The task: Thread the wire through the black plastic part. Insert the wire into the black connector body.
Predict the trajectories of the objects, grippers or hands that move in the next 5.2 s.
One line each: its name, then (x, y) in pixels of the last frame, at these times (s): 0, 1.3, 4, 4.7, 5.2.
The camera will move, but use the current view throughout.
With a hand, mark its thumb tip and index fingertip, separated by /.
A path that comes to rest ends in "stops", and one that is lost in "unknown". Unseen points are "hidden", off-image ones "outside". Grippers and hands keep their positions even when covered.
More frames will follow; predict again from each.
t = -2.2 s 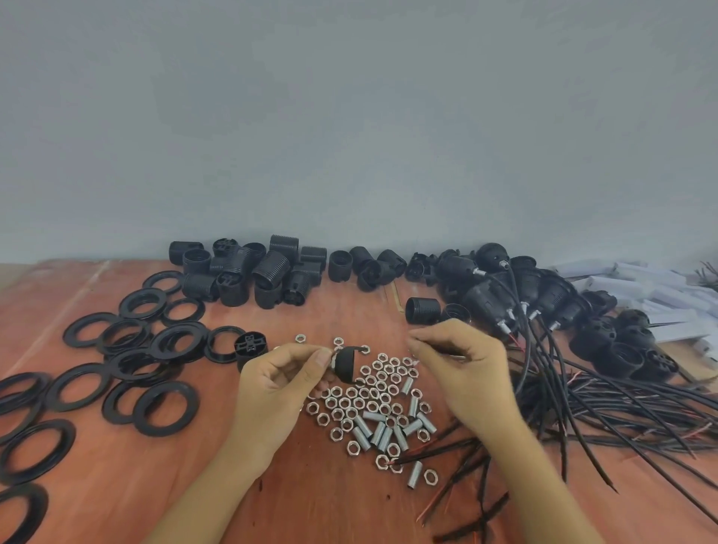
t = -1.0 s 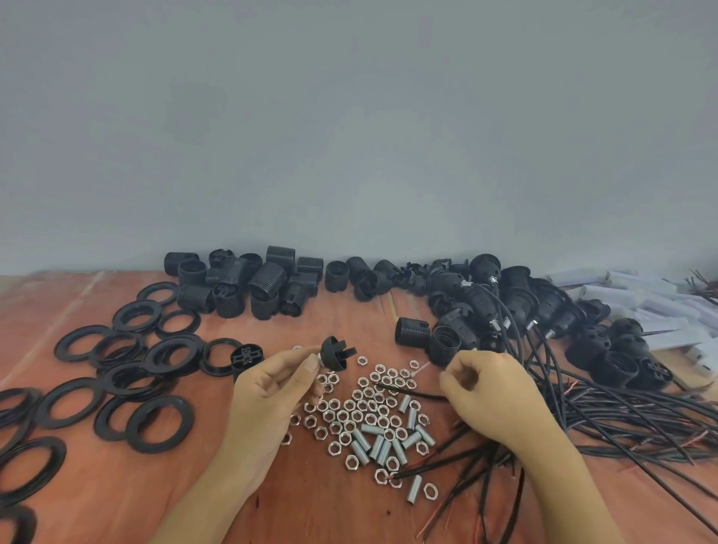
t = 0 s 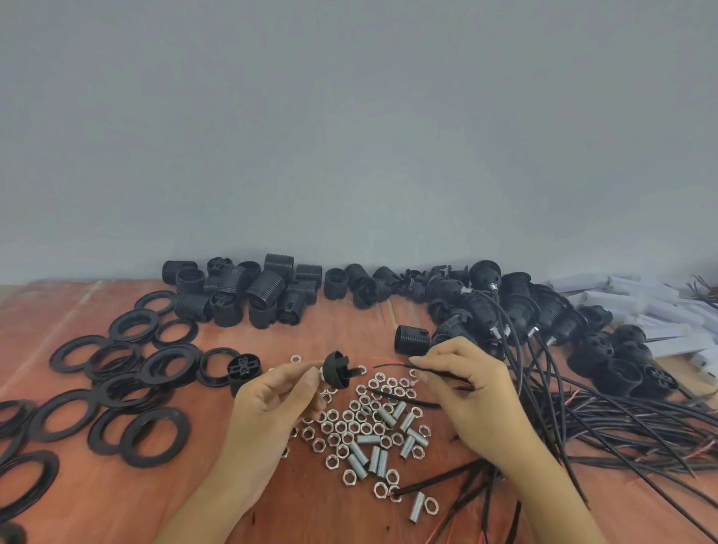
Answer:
black plastic cap with metal stem: (335, 369) (299, 348) (337, 370) (373, 426) (363, 430)
black cable with red and black leads: (454, 379) (464, 294) (483, 350) (330, 483) (341, 494)
left hand: (317, 380)/(333, 367) (230, 343)/(253, 332) (322, 389)/(325, 366) (364, 452)/(382, 405) (367, 459)/(375, 414)
right hand: (419, 373)/(408, 359) (450, 314)/(436, 314) (458, 339)/(433, 350) (407, 342)/(389, 372) (361, 377)/(342, 392)

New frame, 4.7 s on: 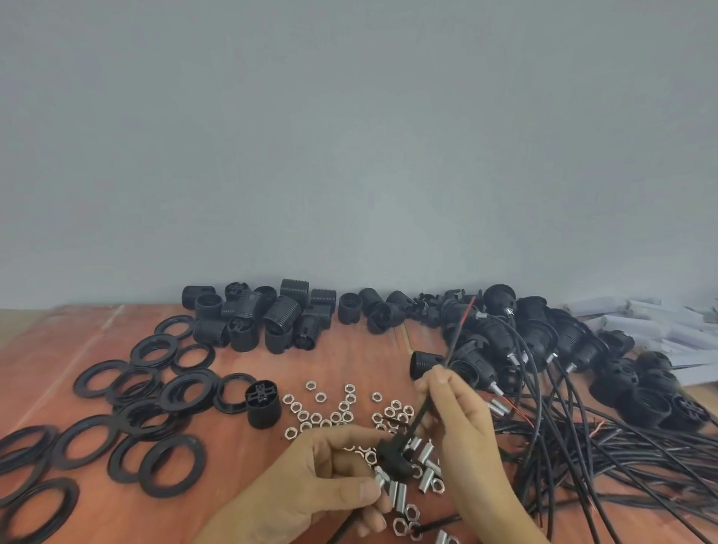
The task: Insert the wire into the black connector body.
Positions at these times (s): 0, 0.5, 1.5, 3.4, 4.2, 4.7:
black plastic cap with metal stem: (393, 459) (382, 462) (377, 435) (283, 432) (296, 440) (304, 448)
black cable with red and black leads: (350, 519) (361, 532) (328, 538) outside outside outside
black threaded socket body: (263, 404) (263, 404) (263, 404) (319, 362) (388, 424) (380, 431)
left hand: (385, 487)/(401, 436) (387, 494)/(394, 445) (383, 440)/(382, 437) (330, 397)/(327, 426) (343, 412)/(348, 412) (351, 414)/(357, 414)
right hand: (426, 371)/(407, 402) (380, 406)/(360, 422) (375, 414)/(377, 421) (316, 387)/(323, 353) (396, 378)/(375, 425) (391, 384)/(372, 434)

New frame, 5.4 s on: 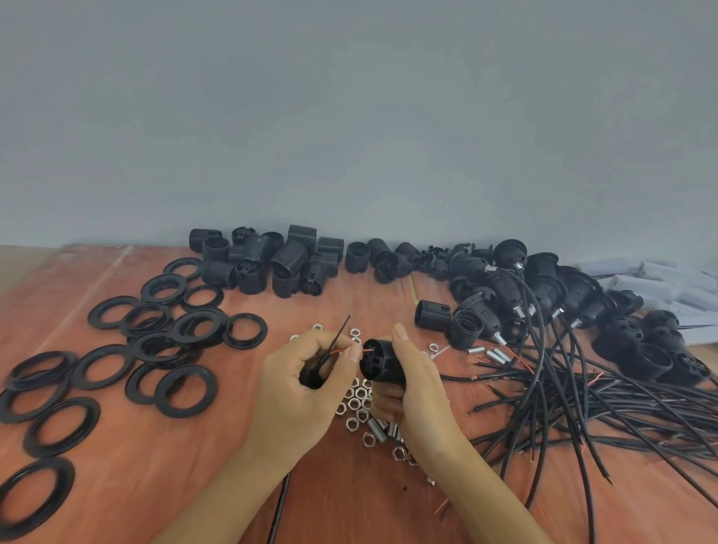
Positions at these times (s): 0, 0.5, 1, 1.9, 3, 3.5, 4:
black cable with red and black leads: (280, 505) (279, 508) (284, 507) (292, 504) (296, 509) (301, 506) (299, 497)
black threaded socket body: (383, 363) (393, 355) (389, 357) (388, 355) (389, 366) (392, 363) (400, 357)
left hand: (357, 345)/(361, 351) (360, 348)/(363, 351) (358, 350)/(360, 353) (357, 347)/(363, 351) (363, 355)/(366, 361) (364, 360)/(368, 363) (360, 353)/(366, 362)
right hand: (393, 330)/(369, 362) (383, 334)/(369, 347) (370, 339)/(365, 347) (378, 338)/(370, 337) (379, 344)/(370, 360) (383, 343)/(373, 354) (391, 337)/(383, 343)

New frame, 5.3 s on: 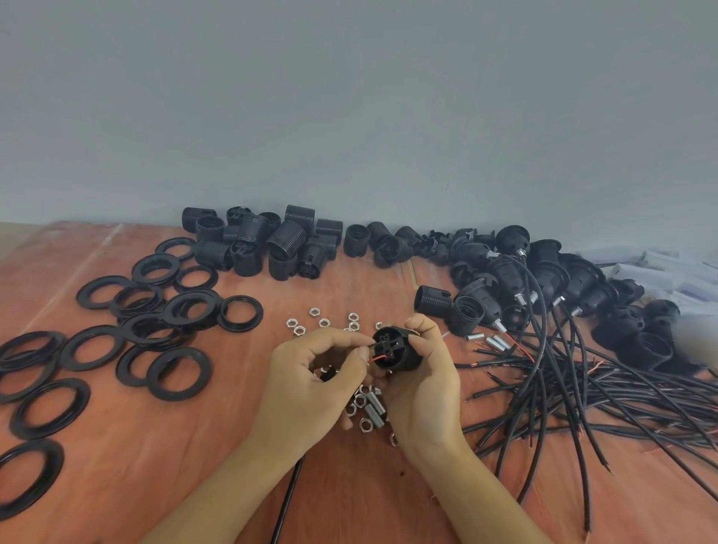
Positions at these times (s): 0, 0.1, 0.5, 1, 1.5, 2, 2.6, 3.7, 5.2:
black cable with red and black leads: (289, 494) (289, 494) (293, 494) (284, 499) (274, 504) (277, 502) (273, 497) (262, 495) (268, 503)
left hand: (362, 349)/(377, 342) (365, 348)/(376, 343) (372, 348)/(375, 348) (362, 347)/(371, 351) (365, 351)/(373, 352) (359, 336)/(369, 326) (354, 345)/(360, 319) (355, 343)/(366, 344) (368, 352)/(376, 351)
right hand: (398, 342)/(400, 331) (401, 342)/(399, 332) (401, 345)/(395, 335) (392, 345)/(382, 337) (388, 347)/(377, 340) (382, 330)/(379, 343) (362, 335)/(354, 338) (362, 334)/(358, 342) (416, 317)/(396, 328)

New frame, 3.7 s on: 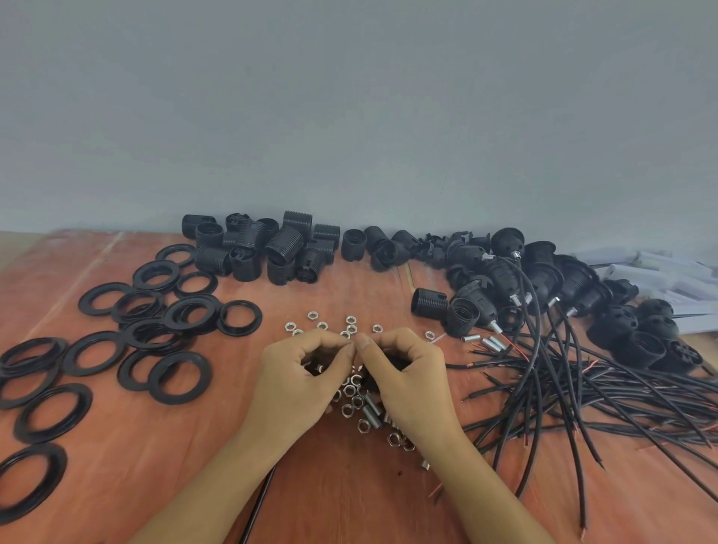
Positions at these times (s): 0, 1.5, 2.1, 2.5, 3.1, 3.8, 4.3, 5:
black plastic cap with metal stem: (313, 367) (328, 373) (327, 375) (327, 374) (324, 372) (324, 373) (324, 373) hidden
black cable with red and black leads: (261, 496) (267, 503) (266, 505) (269, 506) (261, 508) (262, 510) (250, 512) (250, 504)
left hand: (351, 345)/(362, 346) (365, 353)/(372, 353) (361, 355)/(371, 356) (361, 351)/(369, 352) (359, 356)/(370, 353) (359, 357)/(370, 357) (361, 361)/(369, 364) (360, 352)/(369, 361)
right hand: (358, 336)/(354, 344) (412, 318)/(393, 330) (412, 323)/(390, 328) (409, 329)/(396, 332) (408, 323)/(392, 328) (412, 324)/(393, 326) (405, 323)/(390, 329) (403, 318)/(392, 323)

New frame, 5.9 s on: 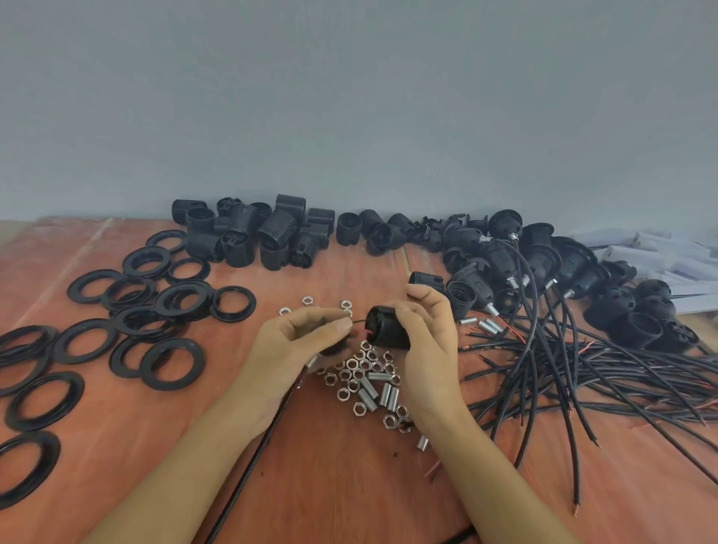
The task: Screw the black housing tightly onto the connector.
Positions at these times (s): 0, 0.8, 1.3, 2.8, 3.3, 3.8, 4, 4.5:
black plastic cap with metal stem: (332, 342) (356, 342) (356, 340) (335, 319) (272, 295) (219, 275) (229, 278) (240, 282)
black cable with red and black leads: (254, 460) (261, 473) (259, 472) (252, 466) (232, 440) (216, 421) (218, 424) (220, 428)
black threaded socket body: (388, 328) (378, 330) (382, 325) (365, 306) (290, 272) (226, 244) (236, 249) (249, 253)
black plastic ring: (232, 303) (232, 303) (232, 303) (232, 303) (246, 307) (260, 311) (265, 313) (279, 323)
left hand: (347, 328)/(356, 317) (379, 345)/(385, 303) (369, 349)/(379, 339) (342, 321)/(359, 296) unknown
right hand: (392, 304)/(397, 290) (384, 300)/(368, 275) (379, 305)/(369, 287) (396, 284)/(368, 290) unknown

